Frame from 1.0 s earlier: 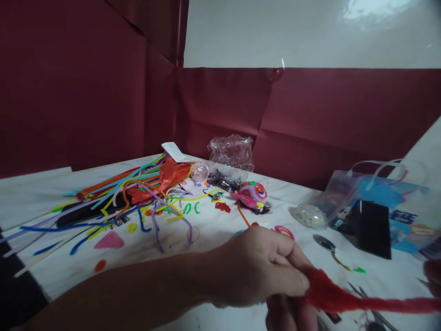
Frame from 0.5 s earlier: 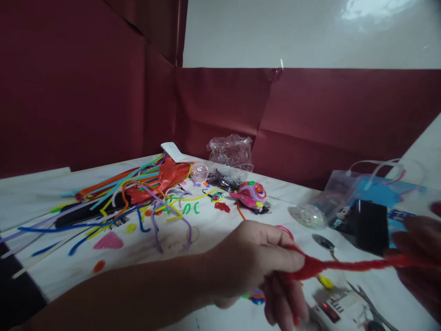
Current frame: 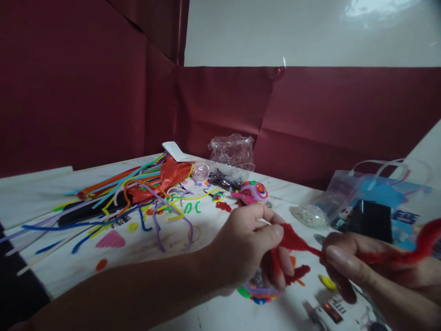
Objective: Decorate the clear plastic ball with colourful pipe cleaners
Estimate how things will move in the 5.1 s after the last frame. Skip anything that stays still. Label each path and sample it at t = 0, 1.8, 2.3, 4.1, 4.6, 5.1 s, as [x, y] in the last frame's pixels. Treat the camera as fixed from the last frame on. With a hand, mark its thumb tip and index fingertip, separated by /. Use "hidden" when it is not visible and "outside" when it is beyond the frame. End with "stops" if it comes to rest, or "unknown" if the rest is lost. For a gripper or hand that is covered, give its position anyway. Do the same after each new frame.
red pipe cleaner: [317, 252] [301, 257] [306, 255] [352, 228] [363, 230] [358, 231]
crinkled red pipe cleaner: hidden [271, 194] [267, 186] hidden hidden hidden
left hand: [287, 230]/[289, 234] [298, 252]/[296, 248] [286, 246]/[287, 249] [274, 238]/[292, 241] [263, 216]/[275, 218] [301, 236]/[291, 230]
right hand: [341, 243]/[345, 255] [313, 252]/[324, 284] [317, 259]/[320, 277] unknown

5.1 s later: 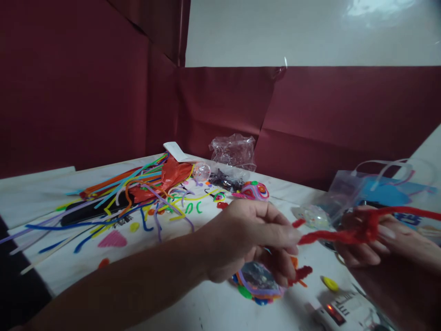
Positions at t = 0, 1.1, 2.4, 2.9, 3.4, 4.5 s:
red pipe cleaner: [362, 232] [324, 212] [329, 228] [315, 223] [285, 238] [297, 222]
left hand: [304, 236]/[293, 230] [266, 227]/[288, 238] [256, 205]/[270, 206] [254, 183]/[258, 190] [252, 183]/[276, 192] [311, 263]/[298, 254]
right hand: [372, 221]/[381, 238] [323, 246]/[320, 212] unknown

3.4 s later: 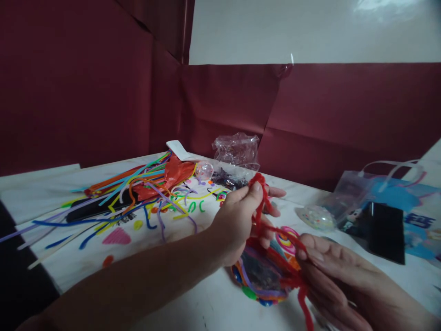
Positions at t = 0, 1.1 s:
red pipe cleaner: [293, 239] [306, 223]
left hand: [258, 182]/[283, 192] [321, 266]/[306, 256]
right hand: [305, 244]/[313, 273] [316, 235]/[309, 246]

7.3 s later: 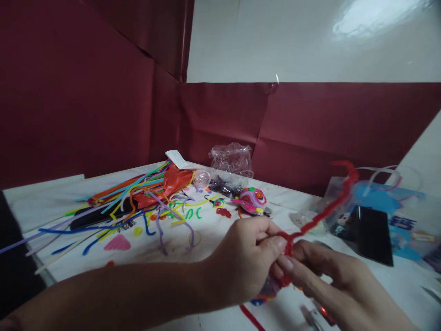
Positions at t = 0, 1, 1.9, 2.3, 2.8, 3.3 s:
red pipe cleaner: [310, 225] [292, 295] [310, 257] [295, 274] [297, 259] [299, 243]
crinkled red pipe cleaner: [247, 311] [220, 311] [270, 249] [272, 271] [208, 289] hidden
left hand: [278, 237]/[282, 247] [272, 293]/[265, 297] [274, 245]/[266, 257] [267, 276]/[255, 285] [249, 232]/[249, 247] [206, 208]/[204, 212]
right hand: [285, 259]/[288, 284] [299, 268]/[309, 293] [299, 255]/[309, 286] [300, 272]/[292, 288] unknown

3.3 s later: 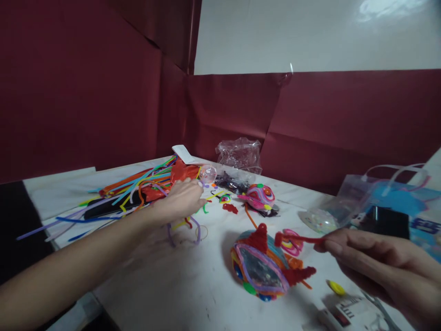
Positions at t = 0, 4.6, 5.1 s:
red pipe cleaner: [314, 241] [256, 255] [273, 300]
left hand: [213, 203]/[212, 206] [225, 240]/[226, 246] [247, 269]/[247, 260]

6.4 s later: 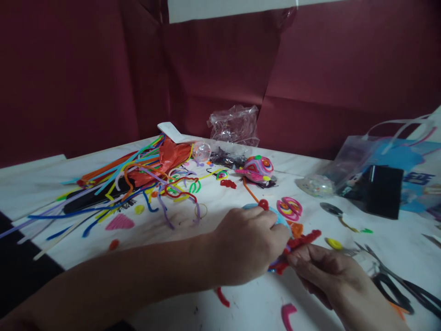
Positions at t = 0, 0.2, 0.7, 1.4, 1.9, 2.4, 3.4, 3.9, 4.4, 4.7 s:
red pipe cleaner: [285, 255] [283, 255] [281, 246] [283, 245] [286, 254] [285, 260] [287, 260] [283, 238] [269, 235] [268, 234]
left hand: [276, 237]/[273, 244] [272, 241]/[269, 250] [263, 236]/[266, 242] [271, 236]/[268, 243] [275, 248]/[272, 255] [277, 249]/[271, 256] [280, 260]/[277, 264] [259, 234]/[261, 242] [245, 232]/[244, 238] [241, 229]/[246, 234]
right hand: [287, 249]/[293, 278] [281, 253]/[290, 275] [282, 253]/[290, 267] [286, 254]/[291, 264] [290, 264]/[304, 292] [281, 275]/[303, 306] [297, 266]/[298, 290] [298, 254]/[299, 278] [289, 253]/[288, 274] [291, 255]/[289, 276]

